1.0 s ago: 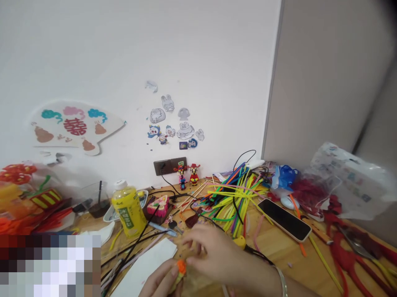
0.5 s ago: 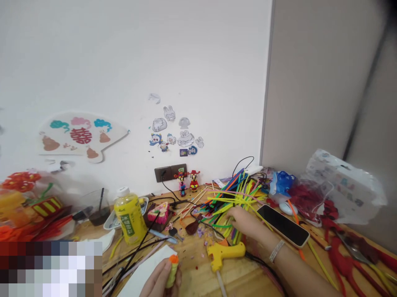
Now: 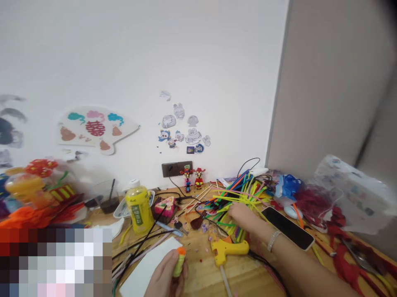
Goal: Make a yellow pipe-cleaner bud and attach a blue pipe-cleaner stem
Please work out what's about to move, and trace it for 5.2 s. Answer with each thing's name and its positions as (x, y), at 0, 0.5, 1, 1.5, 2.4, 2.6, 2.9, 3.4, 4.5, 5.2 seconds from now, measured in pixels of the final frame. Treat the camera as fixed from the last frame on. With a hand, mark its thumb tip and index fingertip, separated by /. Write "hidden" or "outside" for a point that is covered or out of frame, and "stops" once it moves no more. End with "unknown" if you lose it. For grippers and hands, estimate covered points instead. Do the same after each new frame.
yellow pipe-cleaner bud with orange tip: (179, 262) (177, 258) (177, 258) (180, 258) (181, 268) (181, 266) (181, 270) (182, 272) (179, 263) (177, 259)
long yellow pipe cleaner: hidden (232, 187) (234, 169) (258, 205) (225, 231) (223, 231) (224, 233) (226, 234) (229, 243) (229, 244)
left hand: (179, 249)/(184, 269) (178, 245)/(183, 255) (176, 247)/(181, 259) (183, 252)/(185, 265) (185, 259)/(189, 270) (189, 273)/(193, 261) (191, 272)/(193, 268) (192, 269)/(191, 274) (189, 259)/(183, 262) (186, 256)/(186, 256)
right hand: (234, 215)/(231, 221) (234, 172)/(235, 172) (240, 127)/(243, 127) (191, 228)/(193, 237) (192, 252)/(183, 258) (193, 251)/(184, 260) (191, 257)/(184, 264) (189, 264)/(186, 268) (187, 257)/(181, 255) (187, 255)/(181, 251)

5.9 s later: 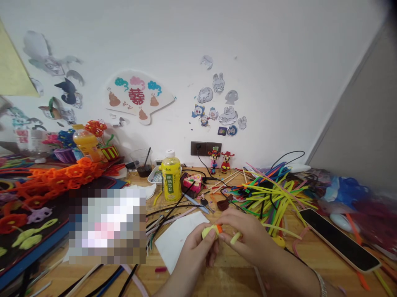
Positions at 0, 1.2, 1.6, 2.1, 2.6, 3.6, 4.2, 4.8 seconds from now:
long yellow pipe cleaner: (268, 226) (270, 233) (271, 234) (272, 234) (273, 232) (271, 234) stops
left hand: (218, 226)/(219, 238) (218, 229)/(219, 229) (220, 231)/(220, 231) (221, 235)/(223, 234) (221, 236)/(228, 231) (220, 231)/(223, 243) (218, 234)/(225, 235) (218, 233)/(224, 237)
right hand: (221, 235)/(215, 229) (221, 230)/(215, 226) (221, 230)/(216, 230) (222, 234)/(217, 233) (224, 234)/(219, 238) (219, 236)/(211, 238) (226, 238)/(216, 242) (220, 236)/(213, 228)

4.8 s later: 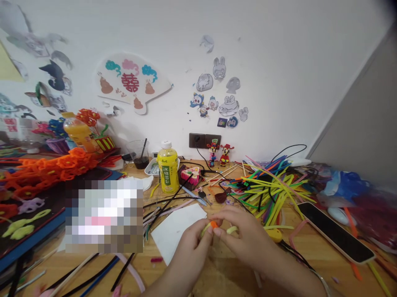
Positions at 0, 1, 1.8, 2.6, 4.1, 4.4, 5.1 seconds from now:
yellow pipe-cleaner bud with orange tip: (210, 227) (210, 227) (210, 234) (212, 232) (217, 249) (218, 242) (213, 232)
long yellow pipe cleaner: (268, 228) (290, 213) (295, 223) (290, 212) (264, 221) (258, 211) (270, 222)
left hand: (215, 226)/(221, 229) (215, 225)/(217, 236) (217, 233)/(222, 242) (221, 235)/(224, 232) (225, 252)/(229, 247) (225, 243)/(225, 247) (218, 236)/(221, 223)
right hand: (217, 229)/(210, 221) (228, 223)/(227, 232) (222, 230)/(224, 240) (230, 224)/(231, 234) (220, 240)/(225, 253) (222, 229)/(222, 232) (219, 223)/(218, 235)

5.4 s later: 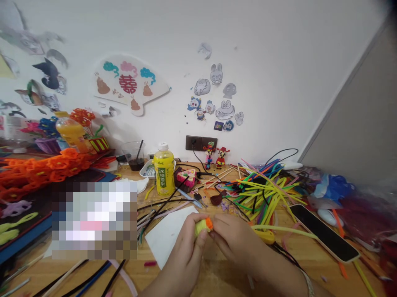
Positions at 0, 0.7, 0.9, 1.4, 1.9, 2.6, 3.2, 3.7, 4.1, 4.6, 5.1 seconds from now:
yellow pipe-cleaner bud with orange tip: (203, 226) (205, 228) (206, 235) (207, 237) (207, 236) (210, 240) (205, 230) (203, 227) (208, 233) (210, 238) (200, 223)
long yellow pipe cleaner: (270, 228) (258, 234) (223, 227) (224, 225) (225, 224) (226, 226) (251, 219) hidden hidden hidden hidden
left hand: (206, 228)/(209, 220) (210, 231)/(216, 227) (214, 234)/(218, 236) (213, 233)/(216, 237) (213, 231)/(215, 235) (214, 238)/(215, 244) (208, 231)/(210, 229) (206, 226)/(208, 226) (211, 234)/(216, 235) (213, 237)/(215, 235) (203, 223)/(206, 217)
right hand: (211, 230)/(208, 237) (215, 230)/(211, 236) (212, 229)/(211, 234) (213, 229)/(215, 231) (212, 227)/(214, 231) (215, 231)/(214, 237) (214, 228)/(216, 241) (214, 237)/(214, 246) (217, 234)/(219, 242) (215, 223)/(220, 227) (209, 238)/(210, 249)

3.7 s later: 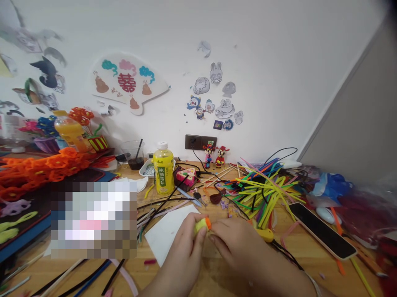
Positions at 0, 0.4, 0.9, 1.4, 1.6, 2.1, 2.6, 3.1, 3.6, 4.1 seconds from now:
yellow pipe-cleaner bud with orange tip: (202, 225) (207, 231) (210, 236) (199, 222) (204, 226) (210, 239) (200, 222) (201, 224) (206, 229) (201, 224)
left hand: (206, 225)/(208, 224) (211, 232)/(215, 233) (213, 235)/(214, 233) (202, 221)/(205, 215) (207, 229)/(213, 225) (212, 238)/(213, 216) (202, 222)/(203, 210) (206, 222)/(206, 214) (210, 225)/(210, 215) (206, 220)/(205, 212)
right hand: (213, 235)/(213, 244) (216, 233)/(218, 240) (214, 222)/(219, 225) (208, 236)/(209, 247) (211, 240)/(213, 249) (214, 222)/(217, 227) (207, 234)/(209, 242) (212, 224)/(214, 231) (225, 213)/(219, 213) (213, 234)/(205, 211)

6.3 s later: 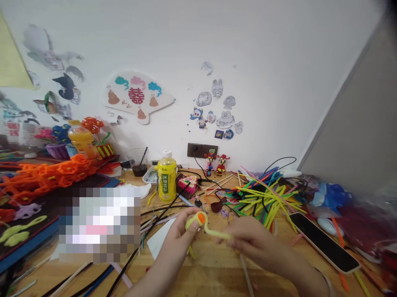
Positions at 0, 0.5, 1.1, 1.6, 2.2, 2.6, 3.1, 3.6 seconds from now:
yellow pipe-cleaner bud with orange tip: (195, 221) (203, 230) (205, 235) (207, 236) (203, 231) (205, 234) (208, 239) (202, 231)
long yellow pipe cleaner: (215, 233) (223, 236) (211, 228) (227, 248) (212, 218) (211, 210) (215, 214) hidden
left hand: (202, 219)/(202, 214) (210, 227)/(207, 216) (210, 232)/(210, 219) (207, 238)/(209, 223) (206, 232)/(210, 224) (207, 236)/(213, 232) (211, 240)/(211, 226) (205, 232)/(210, 231)
right hand: (220, 243)/(218, 255) (219, 254)/(212, 208) (215, 242)/(210, 229) (215, 234)/(216, 227) (211, 239)/(208, 241) (214, 239)/(215, 244) (215, 224)/(219, 230) (207, 243)/(203, 248)

